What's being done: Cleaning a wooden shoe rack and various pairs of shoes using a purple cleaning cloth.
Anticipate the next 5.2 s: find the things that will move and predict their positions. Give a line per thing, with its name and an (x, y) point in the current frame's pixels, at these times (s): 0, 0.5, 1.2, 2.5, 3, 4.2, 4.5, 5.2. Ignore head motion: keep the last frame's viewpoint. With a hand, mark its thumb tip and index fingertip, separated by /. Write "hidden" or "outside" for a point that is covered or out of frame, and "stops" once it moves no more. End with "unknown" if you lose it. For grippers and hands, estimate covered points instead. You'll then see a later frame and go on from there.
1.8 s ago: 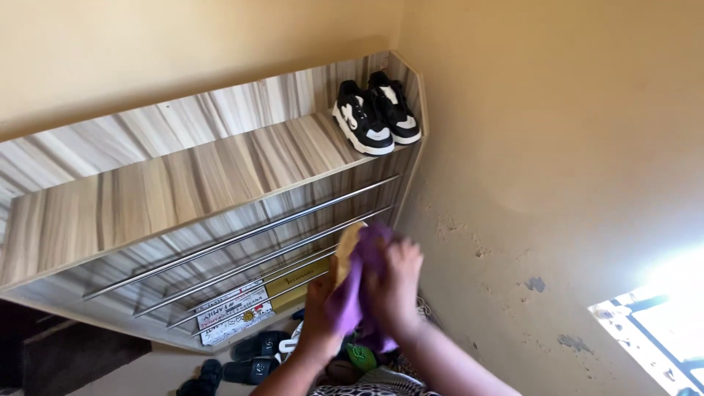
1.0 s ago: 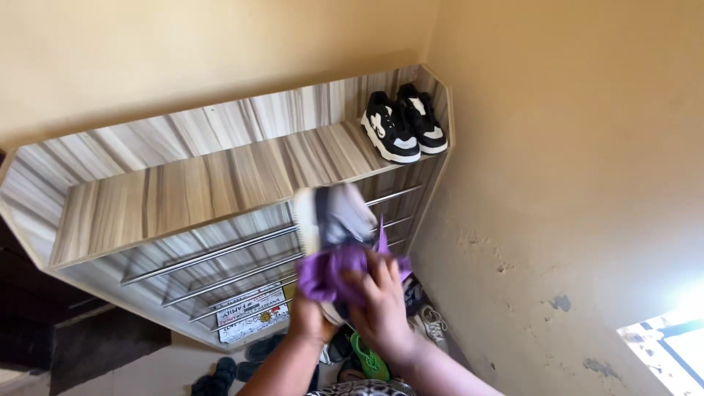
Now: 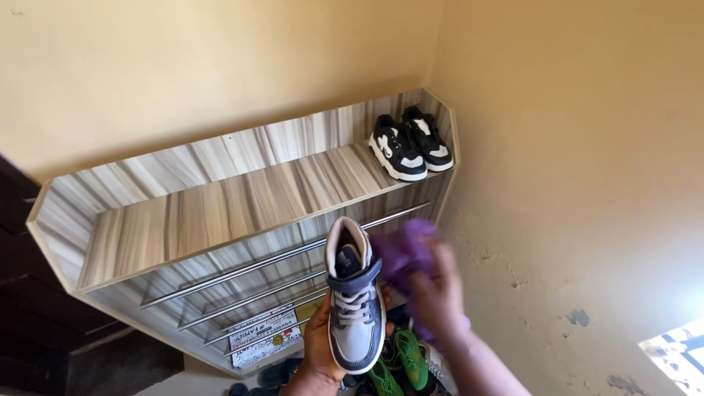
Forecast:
purple cleaning cloth: (405, 259) (421, 293) (432, 327) (391, 347) (391, 324) (404, 326) (392, 274) (396, 243)
grey and navy high-top sneaker: (354, 297) (361, 306) (363, 302) (363, 304) (339, 275) (353, 242) (369, 189) (364, 169)
left hand: (326, 290)/(362, 277) (331, 295)/(369, 290) (344, 304)/(356, 292) (335, 298)/(362, 293) (346, 281)/(333, 255) (359, 238)/(333, 223) (386, 216)/(354, 201) (380, 203)/(356, 186)
right hand: (420, 278)/(423, 240) (425, 284)/(415, 247) (414, 283)/(402, 270) (414, 260)/(406, 247) (386, 296)/(380, 265) (380, 277)/(381, 249) (395, 223)/(395, 205) (385, 193)/(388, 185)

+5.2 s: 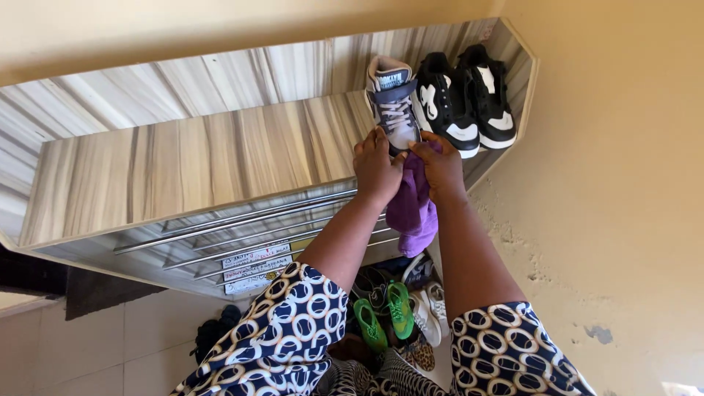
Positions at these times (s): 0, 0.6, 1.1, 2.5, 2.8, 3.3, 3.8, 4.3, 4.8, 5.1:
purple cleaning cloth: (412, 207) (438, 256) (418, 313) (382, 294) (390, 295) (415, 294) (499, 307) (481, 272) (395, 306) (456, 321)
grey and navy high-top sneaker: (394, 108) (410, 75) stops
grey and navy high-top sneaker: hidden hidden hidden (403, 263) (410, 262) (443, 247) (474, 221) (416, 232) (368, 250) (380, 270)
left hand: (403, 155)/(378, 127) (413, 215)/(418, 197) (409, 267)/(414, 240) (388, 270)/(391, 253) (394, 271)/(399, 251) (427, 255)/(441, 224) (447, 229)/(426, 183) (426, 250)/(407, 193) (372, 279)/(371, 224) (346, 249)/(375, 255)
right hand: (413, 144)/(418, 133) (449, 226)/(452, 208) (427, 289)/(443, 261) (391, 272)/(392, 269) (403, 272)/(407, 267) (430, 273)/(438, 251) (511, 270)/(497, 226) (542, 206)/(573, 201) (420, 216)/(438, 198) (396, 280)/(454, 205)

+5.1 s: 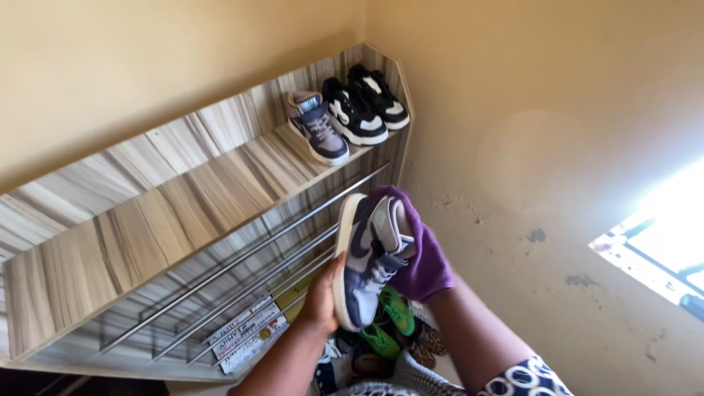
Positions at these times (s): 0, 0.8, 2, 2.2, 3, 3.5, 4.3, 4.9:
purple cleaning cloth: (420, 255) (458, 307) (423, 256) (410, 303) (463, 279) (450, 273) (418, 228) (425, 296)
grey and navy high-top sneaker: (368, 259) (347, 230) (335, 241) (332, 246) (391, 257) (388, 263) (373, 260) (323, 233)
left hand: (339, 255)/(361, 252) (335, 236)/(348, 226) (320, 256)/(339, 236) (322, 266)/(332, 247) (382, 257)/(396, 247) (374, 246)/(400, 244) (373, 249)/(408, 240) (307, 243)/(333, 218)
right hand: (375, 251)/(385, 191) (448, 268)/(431, 249) (431, 254)/(425, 236) (428, 294)/(406, 261) (444, 242)/(429, 228) (441, 237)/(436, 230) (417, 221)/(404, 205) (398, 253)/(384, 244)

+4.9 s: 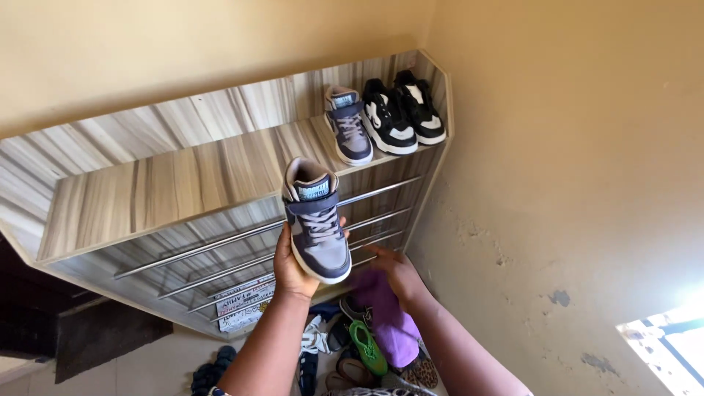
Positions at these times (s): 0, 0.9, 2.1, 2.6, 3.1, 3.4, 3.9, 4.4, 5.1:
purple cleaning cloth: (387, 314) (332, 232) (344, 230) (379, 258) (413, 305) (428, 326) (367, 358) outside (324, 386)
grey and navy high-top sneaker: (316, 222) (308, 141) (316, 134) (321, 150) stops
left hand: (286, 222)/(319, 207) (290, 178)/(301, 170) (302, 176)/(309, 170) (305, 208)/(314, 198) (301, 272)/(313, 261) (294, 318)/(305, 302) (201, 385)/(216, 358) outside outside
right hand: (375, 263)/(366, 251) (329, 172)/(326, 173) (345, 176)/(345, 192) (400, 213)/(395, 217) (439, 265)/(433, 265) (446, 284)/(441, 284) (378, 311)/(375, 310) (310, 370)/(310, 366) outside

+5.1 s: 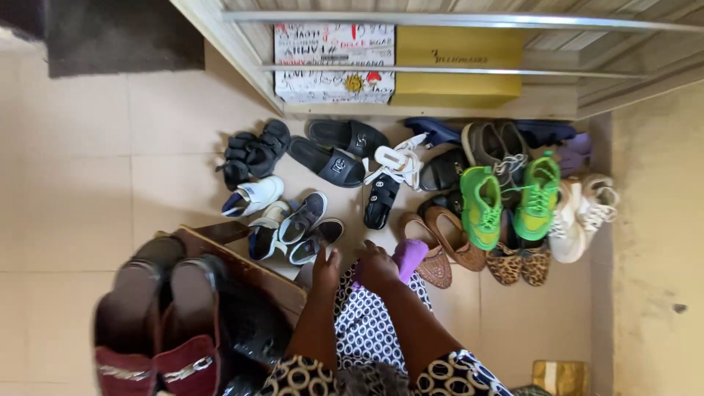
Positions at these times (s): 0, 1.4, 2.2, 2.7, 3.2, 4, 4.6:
purple cleaning cloth: (407, 259) (461, 363) hidden hidden hidden hidden hidden
checkered velcro sneaker: (316, 240) (416, 234) hidden hidden hidden hidden hidden
left hand: (337, 251)/(329, 238) (394, 305)/(432, 264) unknown
right hand: (360, 267)/(354, 250) (456, 304)/(481, 242) unknown

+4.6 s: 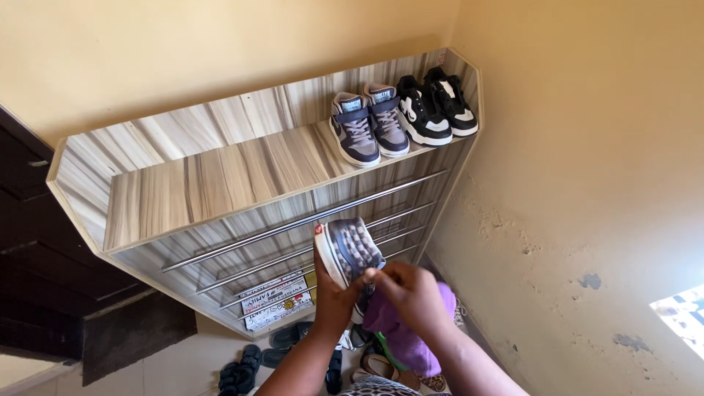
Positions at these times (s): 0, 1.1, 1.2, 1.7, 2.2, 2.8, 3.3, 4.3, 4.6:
purple cleaning cloth: (409, 330) (386, 341) (389, 342) (396, 312) (365, 336) (409, 323) (418, 256) (383, 277) (383, 322)
checkered velcro sneaker: (351, 256) (349, 287) (351, 289) (346, 267) (341, 249) (352, 250) (377, 288) (357, 263) (332, 242)
left hand: (368, 274)/(333, 238) (323, 265)/(360, 266) (326, 267)/(359, 269) (320, 251)/(353, 244) (327, 239)/(334, 231) (348, 239)/(340, 228) (392, 296)/(383, 264) (341, 247)/(363, 243) (312, 235)/(331, 228)
right hand: (378, 274)/(383, 274) (373, 274)/(371, 276) (372, 275)/(374, 276) (427, 238)/(422, 237) (374, 294)/(375, 289) (438, 276)/(433, 279) (383, 267)/(383, 254) (386, 258)/(371, 254) (409, 259)/(397, 259)

